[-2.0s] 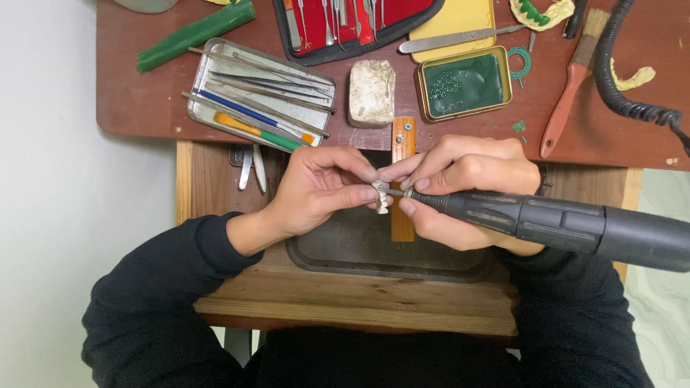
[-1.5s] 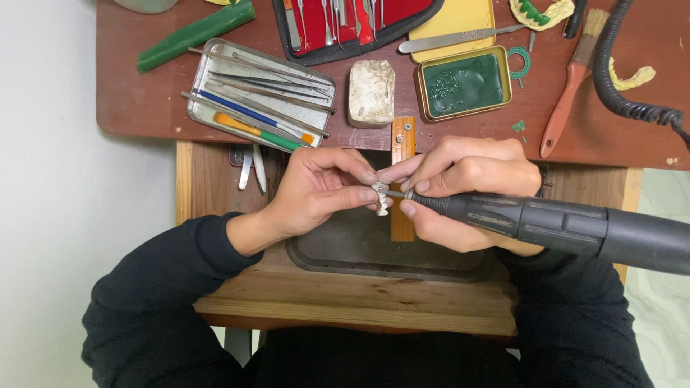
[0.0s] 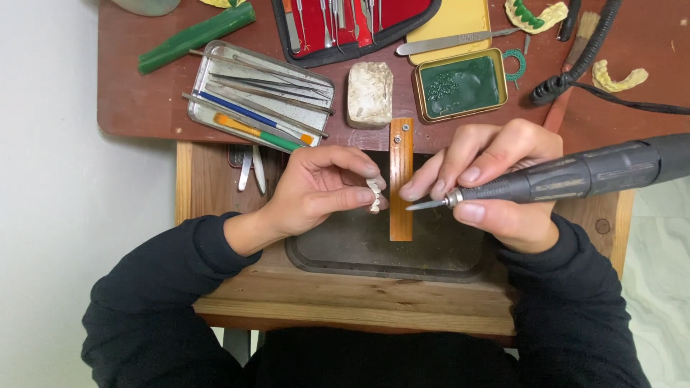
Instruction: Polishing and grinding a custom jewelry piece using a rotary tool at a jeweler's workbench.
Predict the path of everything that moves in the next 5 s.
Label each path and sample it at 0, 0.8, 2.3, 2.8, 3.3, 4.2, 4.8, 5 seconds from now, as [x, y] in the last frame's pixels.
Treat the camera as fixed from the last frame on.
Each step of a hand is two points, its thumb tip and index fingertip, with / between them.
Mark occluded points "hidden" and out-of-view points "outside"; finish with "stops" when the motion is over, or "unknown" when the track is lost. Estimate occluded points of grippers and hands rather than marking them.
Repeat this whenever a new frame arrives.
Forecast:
dark gray rotary tool handpiece: [561, 179] [561, 190] [574, 183] [576, 190] [585, 194] [574, 229] [572, 207] [563, 188]
silver teeth grill jewelry piece: [375, 195] [374, 198] hidden hidden hidden [402, 190] stops
left hand: [365, 202]/[369, 174] [366, 203]/[368, 180] [396, 197]/[404, 194] [399, 192]/[410, 186] [404, 193]/[420, 180] [412, 219]/[417, 214] [404, 201]/[410, 187] [427, 161]/[451, 148]
right hand: [461, 211]/[482, 182] [460, 222]/[480, 189] [472, 208]/[498, 175] [474, 222]/[495, 187] [480, 224]/[504, 192] [447, 248]/[486, 222] [443, 228]/[489, 196] [441, 209]/[477, 189]

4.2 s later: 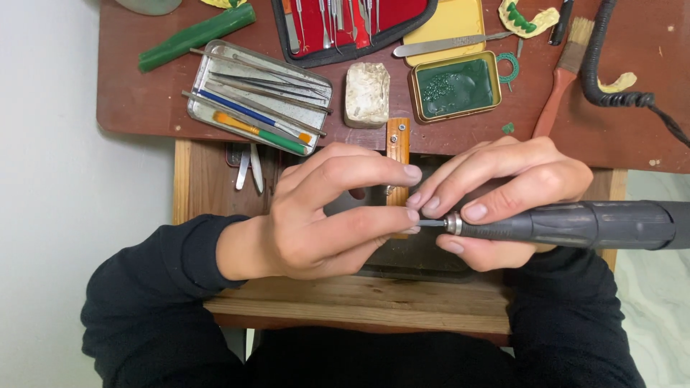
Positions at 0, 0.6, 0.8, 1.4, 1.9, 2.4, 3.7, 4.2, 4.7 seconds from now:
dark gray rotary tool handpiece: [566, 224] [565, 202] [555, 184] [552, 178] [560, 211] [564, 210] [587, 183] [583, 193] [584, 186]
left hand: [408, 216]/[412, 211] [399, 198]/[406, 183] [423, 157]/[446, 143] [415, 159]/[497, 164] [394, 223]/[402, 221] [404, 213]/[395, 210] [422, 206]/[426, 189] [412, 191]/[419, 191] [402, 205]/[419, 198]
right hand: [442, 244]/[480, 217] [438, 224]/[483, 193] [436, 205]/[471, 186] [426, 210]/[456, 184] [437, 241]/[476, 213] [442, 238]/[484, 212] [469, 214]/[508, 179] [463, 228]/[498, 186] [465, 219]/[498, 183]

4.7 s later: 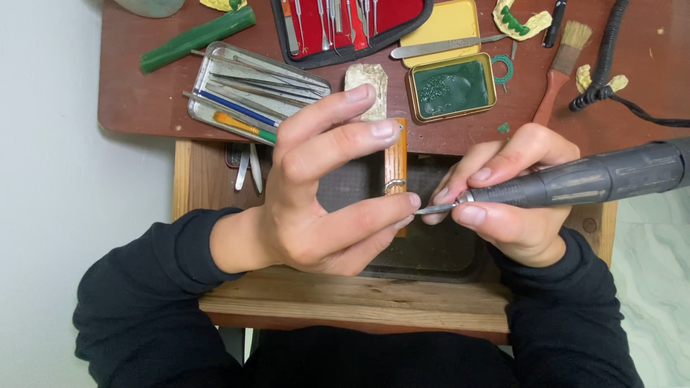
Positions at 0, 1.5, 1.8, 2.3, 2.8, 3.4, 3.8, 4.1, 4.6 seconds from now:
dark gray rotary tool handpiece: [574, 183] [542, 158] [550, 164] [573, 185] [584, 211] [564, 233] [557, 240] [554, 239] [543, 231]
silver teeth grill jewelry piece: [395, 183] [395, 183] [396, 180] [399, 175] [402, 170] [398, 190] [393, 202] [391, 207] [389, 211]
left hand: [399, 202]/[416, 195] [455, 188]/[541, 212] [402, 185]/[391, 175] [394, 191]/[393, 186] [390, 179]/[398, 148] [387, 198]/[392, 170] [387, 203]/[391, 178] [387, 203]/[391, 183] [387, 202]/[394, 189]
right hand: [461, 217]/[493, 181] [443, 195]/[456, 177] [436, 211]/[462, 182] [459, 212]/[485, 176] [461, 217]/[504, 177] [446, 227]/[479, 196] [440, 230]/[470, 204] [439, 229]/[467, 205] [428, 225]/[459, 205]

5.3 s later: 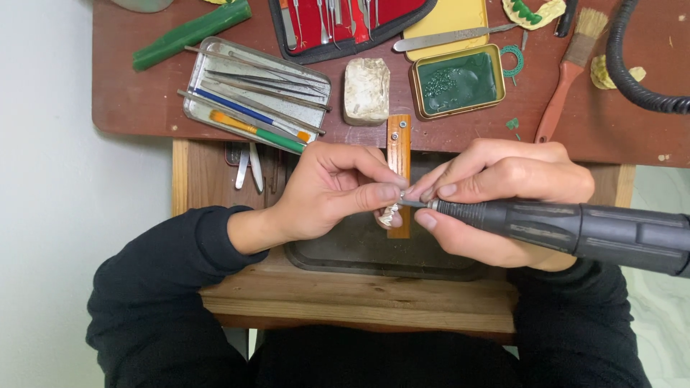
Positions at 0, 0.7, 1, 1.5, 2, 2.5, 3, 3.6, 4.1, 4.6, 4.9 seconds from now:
dark gray rotary tool handpiece: [548, 226] [544, 218] [540, 216] [538, 215] [548, 209] [556, 216] [577, 197] [571, 190] [552, 194] [542, 199] [549, 201]
silver teeth grill jewelry piece: [391, 211] [391, 212] [390, 212] [388, 212] [389, 213] [386, 209] [371, 177] [389, 203] hidden hidden hidden
left hand: [388, 198]/[397, 186] [389, 198]/[398, 190] [389, 198]/[398, 190] [387, 199]/[396, 190] [388, 199]/[396, 192] [384, 198]/[387, 181] [365, 163]/[366, 142] [385, 210]/[383, 196] [389, 207]/[386, 198] [385, 200]/[383, 194] [386, 209]/[385, 202]
right hand: [424, 217]/[462, 209] [423, 215]/[463, 208] [421, 215]/[457, 207] [419, 216]/[452, 206] [429, 214]/[460, 201] [436, 211]/[468, 196] [448, 199]/[490, 176] [463, 206]/[480, 180] [433, 214]/[461, 187] [417, 214]/[449, 186] [426, 219]/[452, 192]

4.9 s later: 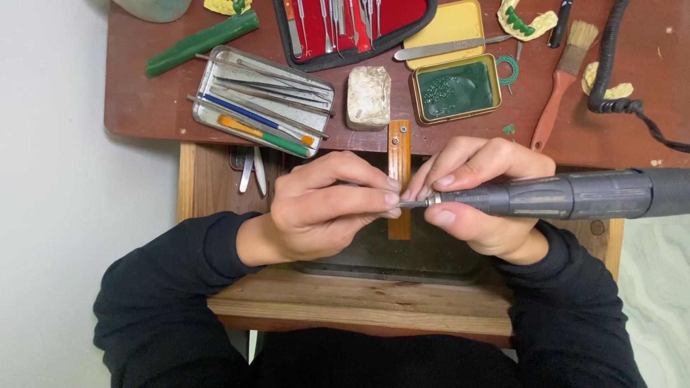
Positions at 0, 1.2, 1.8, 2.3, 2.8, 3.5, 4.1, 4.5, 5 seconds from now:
dark gray rotary tool handpiece: [544, 196] [547, 240] [536, 226] [537, 223] [536, 221] [537, 221] [553, 204] [545, 213] [542, 218]
left hand: [391, 207]/[390, 199] [382, 196]/[388, 181] [384, 190]/[390, 178] [384, 189]/[392, 178] [384, 189]/[392, 178] [384, 192]/[392, 182] stops
right hand: [429, 215]/[453, 189] [423, 228]/[454, 210] [417, 214]/[446, 199] [420, 215]/[449, 200] [418, 214]/[447, 200] [420, 215]/[450, 202] [434, 211]/[464, 195] [424, 213]/[458, 201] [423, 215]/[455, 203]

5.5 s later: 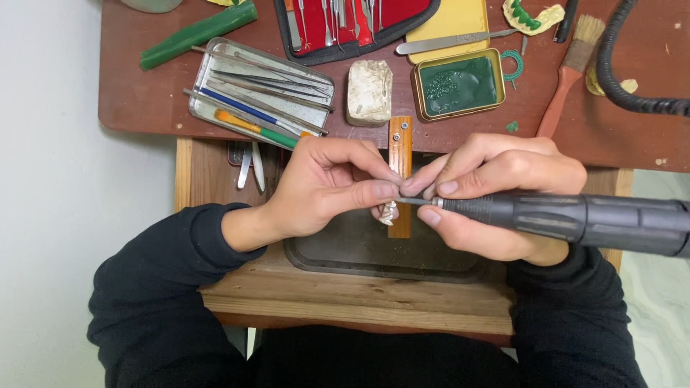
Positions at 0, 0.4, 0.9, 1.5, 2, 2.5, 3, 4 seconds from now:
dark gray rotary tool handpiece: [550, 216] [549, 205] [541, 214] [549, 215] [552, 212] [541, 219] [541, 220] [537, 231]
right hand: [427, 216]/[461, 201] [429, 209]/[457, 197] [420, 213]/[453, 203] [426, 212]/[460, 200] [432, 209]/[458, 194] [421, 211]/[453, 199] [422, 214]/[452, 201] [416, 220]/[444, 206]

